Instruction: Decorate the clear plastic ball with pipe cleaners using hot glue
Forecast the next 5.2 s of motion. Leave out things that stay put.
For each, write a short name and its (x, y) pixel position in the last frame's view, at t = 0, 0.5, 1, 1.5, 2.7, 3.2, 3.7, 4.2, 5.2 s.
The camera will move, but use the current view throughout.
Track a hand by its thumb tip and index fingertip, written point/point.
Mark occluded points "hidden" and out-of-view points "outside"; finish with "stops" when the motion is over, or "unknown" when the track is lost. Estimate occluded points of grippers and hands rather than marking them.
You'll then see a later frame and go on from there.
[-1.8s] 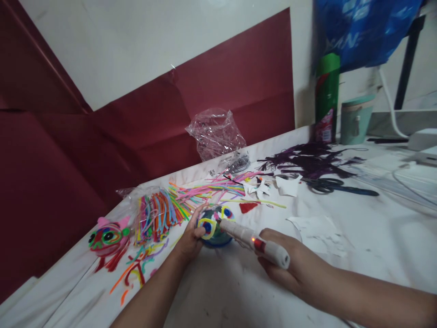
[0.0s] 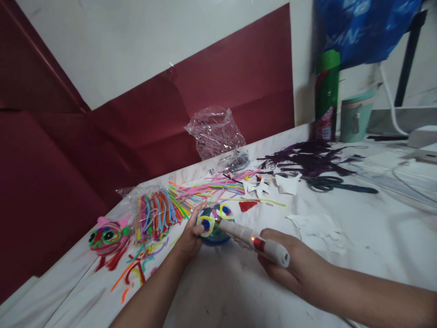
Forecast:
clear plastic ball with pipe cleaner eyes and blue trim: (214, 224) (215, 224) (216, 228) (220, 231) stops
white hot glue gun: (254, 241) (271, 226) (280, 192) (304, 208) stops
left hand: (209, 227)/(208, 199) (206, 227)/(206, 201) (206, 233)/(205, 207) (215, 240)/(211, 209) (222, 245)/(216, 210) stops
right hand: (262, 255)/(274, 266) (270, 243)/(270, 249) (297, 197)/(296, 198) (254, 218)/(247, 204) (232, 236)/(230, 213) stops

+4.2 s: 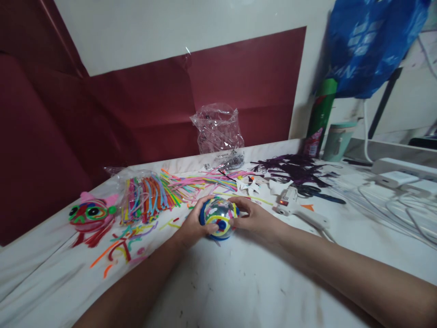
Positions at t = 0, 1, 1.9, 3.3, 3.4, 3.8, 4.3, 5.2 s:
right hand: (228, 222)/(226, 203) (228, 222)/(227, 203) (227, 223)/(226, 204) (228, 223)/(227, 206) (228, 224)/(227, 206) (228, 223)/(228, 205) (227, 224)/(227, 205) (245, 193)/(248, 208)

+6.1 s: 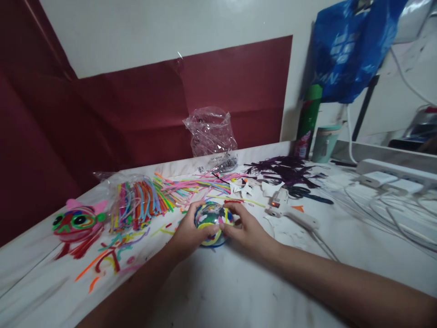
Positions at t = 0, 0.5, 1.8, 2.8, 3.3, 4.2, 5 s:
right hand: (221, 223)/(222, 210) (224, 216)/(222, 208) (226, 220)/(225, 209) (230, 212)/(226, 207) (235, 205)/(239, 217) (228, 216)/(226, 213) (224, 224)/(222, 209)

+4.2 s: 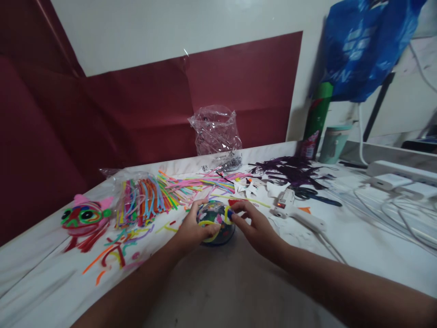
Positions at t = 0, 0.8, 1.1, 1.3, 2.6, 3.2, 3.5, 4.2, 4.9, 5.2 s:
left hand: (220, 227)/(208, 204) (225, 233)/(213, 207) (221, 230)/(210, 206) (212, 217)/(205, 203) (225, 232)/(210, 205) (218, 229)/(207, 204) (214, 223)/(206, 203) (220, 234)/(210, 205) (199, 227)/(207, 204) (200, 228)/(208, 205)
right hand: (233, 215)/(231, 212) (229, 223)/(227, 208) (236, 209)/(234, 207) (237, 213)/(240, 222) (232, 219)/(226, 209) (233, 216)/(229, 209) (234, 215)/(229, 208) (229, 225)/(228, 208) (238, 206)/(232, 204) (237, 208)/(231, 206)

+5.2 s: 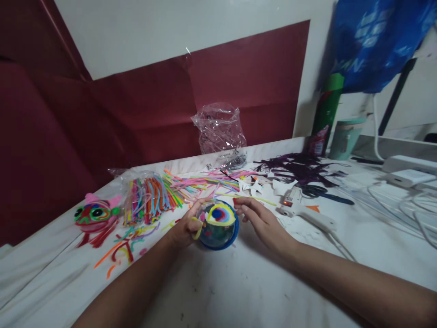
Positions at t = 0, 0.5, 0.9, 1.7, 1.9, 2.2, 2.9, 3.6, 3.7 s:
clear plastic ball with pipe cleaner eyes and blue trim: (218, 225) (219, 220) (222, 220) (214, 216) (216, 217) (216, 221) (219, 227) stops
white hot glue gun: (298, 206) (298, 206) (298, 206) (298, 206) (298, 206) (298, 206) (298, 206) (296, 201) (298, 190)
left hand: (204, 226)/(212, 203) (219, 227)/(211, 201) (218, 218)/(212, 201) (207, 214)/(207, 198) (206, 210)/(209, 199) (217, 221)/(211, 201) (226, 231)/(219, 207) (224, 233)/(219, 207) (223, 236)/(220, 207)
right hand: (241, 206)/(235, 204) (229, 233)/(229, 203) (232, 234)/(230, 202) (232, 215)/(237, 216) (232, 214)/(233, 216) (227, 222)/(232, 217) (270, 178)/(264, 178) (306, 210)/(306, 213) (295, 205)/(290, 206)

